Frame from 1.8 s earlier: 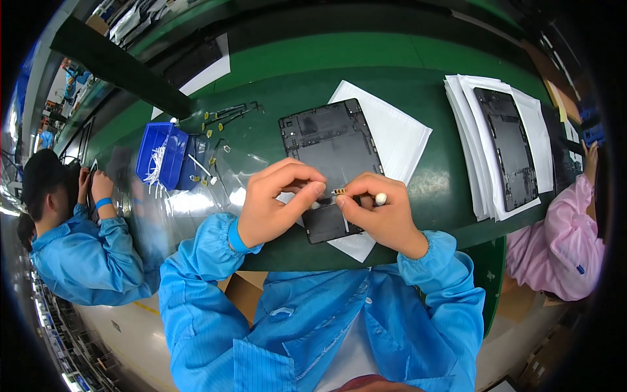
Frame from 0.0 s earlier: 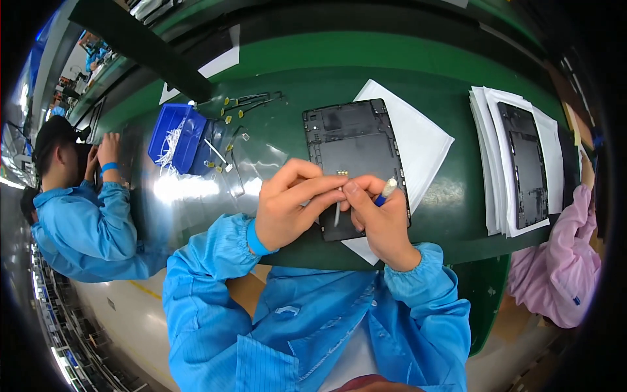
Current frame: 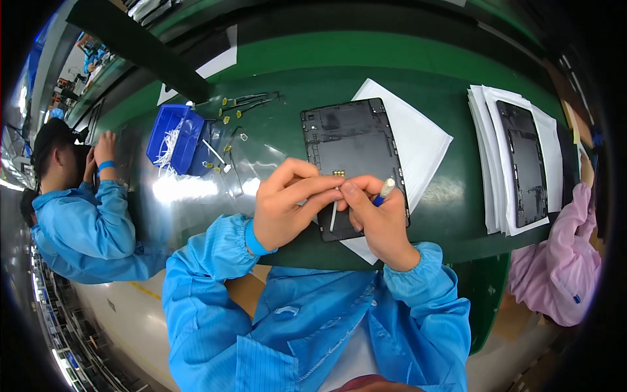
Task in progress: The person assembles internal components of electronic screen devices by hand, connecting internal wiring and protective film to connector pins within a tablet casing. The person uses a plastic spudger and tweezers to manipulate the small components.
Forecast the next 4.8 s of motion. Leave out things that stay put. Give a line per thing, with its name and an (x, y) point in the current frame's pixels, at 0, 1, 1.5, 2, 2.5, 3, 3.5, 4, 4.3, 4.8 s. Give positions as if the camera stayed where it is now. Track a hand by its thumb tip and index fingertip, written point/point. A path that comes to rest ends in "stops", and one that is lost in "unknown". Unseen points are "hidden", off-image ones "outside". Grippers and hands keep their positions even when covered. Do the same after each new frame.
flex cable with gold connector: (335, 200) (388, 144) (329, 130) (327, 134) (334, 130) (340, 131) stops
blue tool with white tip: (383, 193) (415, 137) (339, 114) (335, 129) (361, 106) (377, 107) (374, 112) (373, 112) (374, 110) (378, 114)
left hand: (333, 194)/(338, 178) (168, 129)/(165, 122) (294, 140)/(298, 131) (298, 147)/(308, 137) (310, 148)/(317, 134) (315, 154)/(322, 137) (311, 154)/(329, 136) stops
right hand: (347, 185)/(335, 189) (387, 127)/(381, 133) (322, 125)/(323, 124) (329, 134)/(330, 130) (350, 125)/(356, 121) (361, 125)/(365, 124) (360, 130)/(367, 128) (361, 128)/(368, 125) (363, 129)/(368, 125) (364, 130)/(381, 125)

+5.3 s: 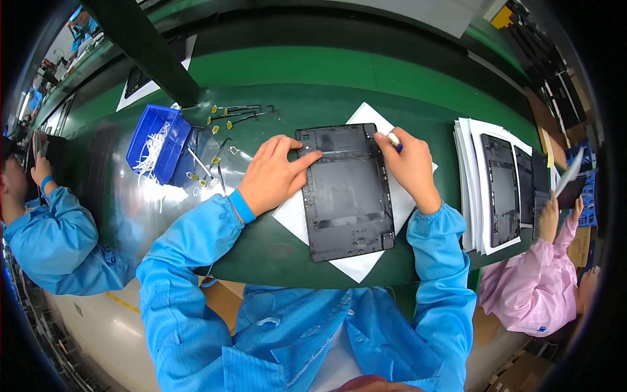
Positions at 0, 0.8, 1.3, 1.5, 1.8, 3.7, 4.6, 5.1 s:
black tablet casing: (346, 192) (354, 150) (350, 163) (366, 159) (355, 146) (289, 47) (240, 51) (240, 51)
white foam sheet: (357, 192) (357, 192) (357, 192) (365, 156) (355, 147) (288, 51) (240, 55) (240, 55)
flex cable with gold connector: (336, 153) (328, 114) (365, 128) (386, 140) (379, 128) hidden hidden hidden
blue tool with white tip: (395, 142) (407, 168) (451, 159) (435, 154) (427, 156) (422, 164) (461, 245) (461, 275)
black tablet casing: (502, 188) (502, 188) (502, 188) (502, 188) (502, 188) (502, 188) (503, 188) (511, 159)
white foam sheet: (499, 188) (499, 188) (499, 188) (499, 188) (499, 188) (499, 188) (500, 187) (506, 158)
left hand: (300, 170)/(318, 155) (300, 82)/(296, 92) (390, 121)/(380, 110) (395, 125)/(410, 104) (377, 119)/(390, 87) (282, 42)/(270, 30) (490, 108)/(478, 103) (501, 107)/(495, 104)
right hand: (377, 141)/(388, 143) (393, 164)/(401, 151) (446, 152)/(444, 151) (433, 153)/(436, 151) (423, 156)/(429, 155) (417, 168)/(424, 163) (465, 232)/(471, 229) (467, 250)/(478, 245)

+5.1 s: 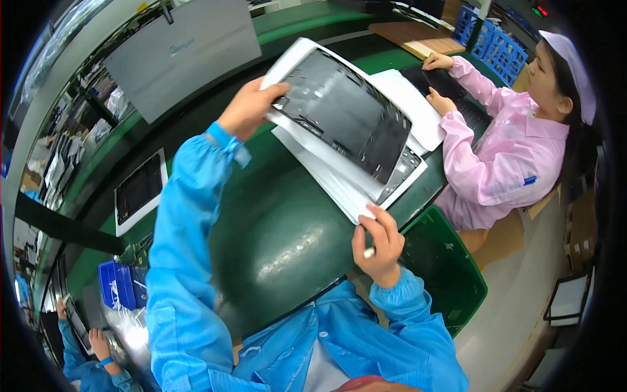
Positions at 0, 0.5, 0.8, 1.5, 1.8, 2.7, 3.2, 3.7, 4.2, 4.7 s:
blue tool with white tip: (369, 250) (288, 219) (282, 206) (299, 207) (299, 207) (251, 248) (253, 267) (285, 211) (229, 249) (246, 237)
black tablet casing: (343, 113) (220, 236) (232, 251) stops
white foam sheet: (338, 117) (222, 240) (238, 253) stops
flex cable with gold connector: hidden hidden (151, 283) (168, 289) (167, 287) (222, 273) (226, 265) (260, 234) (215, 282) (224, 265)
left hand: (288, 89)/(291, 88) (240, 285)/(243, 274) (275, 305)/(294, 293) (160, 282)/(155, 280) (151, 275)/(150, 275) (218, 283)/(219, 283) (219, 259)/(215, 257) (110, 282)/(110, 289) (209, 271)/(202, 262) (214, 279)/(206, 278)
right hand: (360, 225)/(361, 214) (261, 217)/(267, 215) (271, 219)/(268, 200) (287, 211)/(287, 206) (287, 210)/(287, 205) (224, 266)/(220, 267) (232, 257)/(230, 253) (264, 219)/(265, 217) (211, 263)/(215, 268) (223, 248)/(224, 256)

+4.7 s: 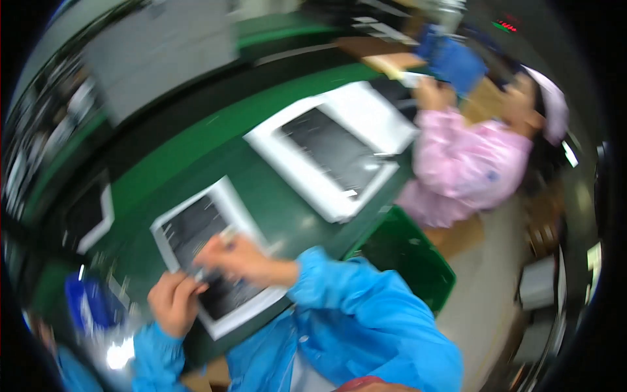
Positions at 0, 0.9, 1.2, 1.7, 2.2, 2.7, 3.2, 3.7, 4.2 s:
blue tool with white tip: (228, 239) (225, 207) (209, 237) (191, 205) (186, 211) (185, 208) (186, 212) (186, 212) (198, 200)
flex cable with gold connector: (208, 269) (217, 223) (188, 245) (183, 228) (185, 233) stops
left hand: (196, 286)/(190, 285) (133, 265)/(131, 258) (184, 244)/(190, 244) (169, 238)/(168, 238) (174, 242)/(172, 238) (176, 243)/(174, 238) (176, 243)/(173, 237) (182, 246)/(176, 236) (185, 248)/(179, 238)
right hand: (205, 251)/(205, 260) (209, 220)/(212, 230) (197, 245)/(195, 238) (186, 223)/(193, 224) (187, 232)/(200, 222) (185, 230)/(197, 220) (185, 233)/(199, 224) (189, 232)/(199, 223) (200, 219)/(211, 216)

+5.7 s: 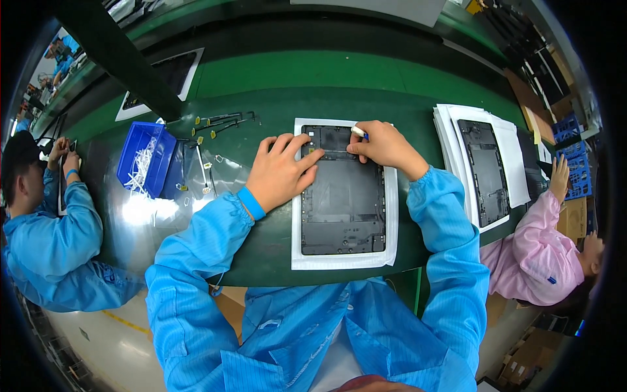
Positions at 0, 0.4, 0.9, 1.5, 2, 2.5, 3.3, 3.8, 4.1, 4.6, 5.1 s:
blue tool with white tip: (362, 134) (357, 138) (368, 134) (370, 137) (369, 141) (382, 134) (396, 196) (401, 267) (416, 249) (400, 256) (369, 193)
left hand: (310, 168)/(321, 153) (309, 168)/(320, 153) (317, 168)/(335, 152) (319, 168)/(339, 152) (319, 171)/(341, 154) (324, 168)/(345, 154) (349, 169)/(350, 149) (349, 168)/(350, 148) (349, 168)/(351, 147) (350, 169)/(351, 149) (308, 131)/(318, 115)
right hand: (351, 147)/(358, 149) (350, 145)/(357, 140) (357, 151)/(361, 148) (360, 151)/(356, 148) (361, 154)/(359, 150) (364, 137)/(365, 138) (388, 187)/(390, 185) (393, 258)/(393, 254) (405, 236)/(406, 241) (393, 249)/(395, 249) (361, 182)/(359, 186)

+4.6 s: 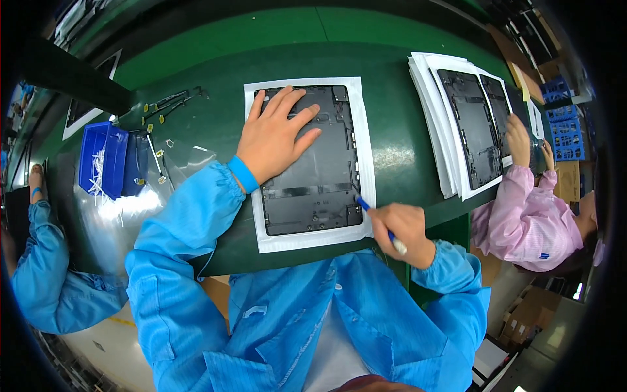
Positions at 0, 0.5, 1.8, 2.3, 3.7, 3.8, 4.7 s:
blue tool with white tip: (381, 225) (335, 158) (452, 227) (446, 194) (397, 212) (391, 202) (400, 203)
black tablet casing: (309, 161) (307, 158) (196, 24) (194, 32) stops
white foam sheet: (311, 166) (308, 162) (200, 28) (196, 35) stops
flex cable with gold connector: hidden (292, 119) (168, 35) (167, 47) stops
black tablet casing: (472, 127) (472, 127) (472, 127) (471, 125) (299, 150) (302, 151) (332, 175)
white foam sheet: (468, 128) (468, 128) (468, 128) (467, 126) (296, 149) (299, 150) (329, 175)
left hand: (315, 131)/(314, 109) (262, 96)/(272, 77) (147, 27)/(149, 37) (427, 60)/(416, 43) (281, 78)/(273, 86) (281, 81)/(271, 90) (300, 303)/(312, 291)
right hand: (373, 219)/(375, 218) (323, 147)/(322, 151) (456, 208)/(438, 210) (449, 178)/(466, 168) (391, 188)/(396, 184) (383, 181)/(386, 182) (393, 180)/(393, 178)

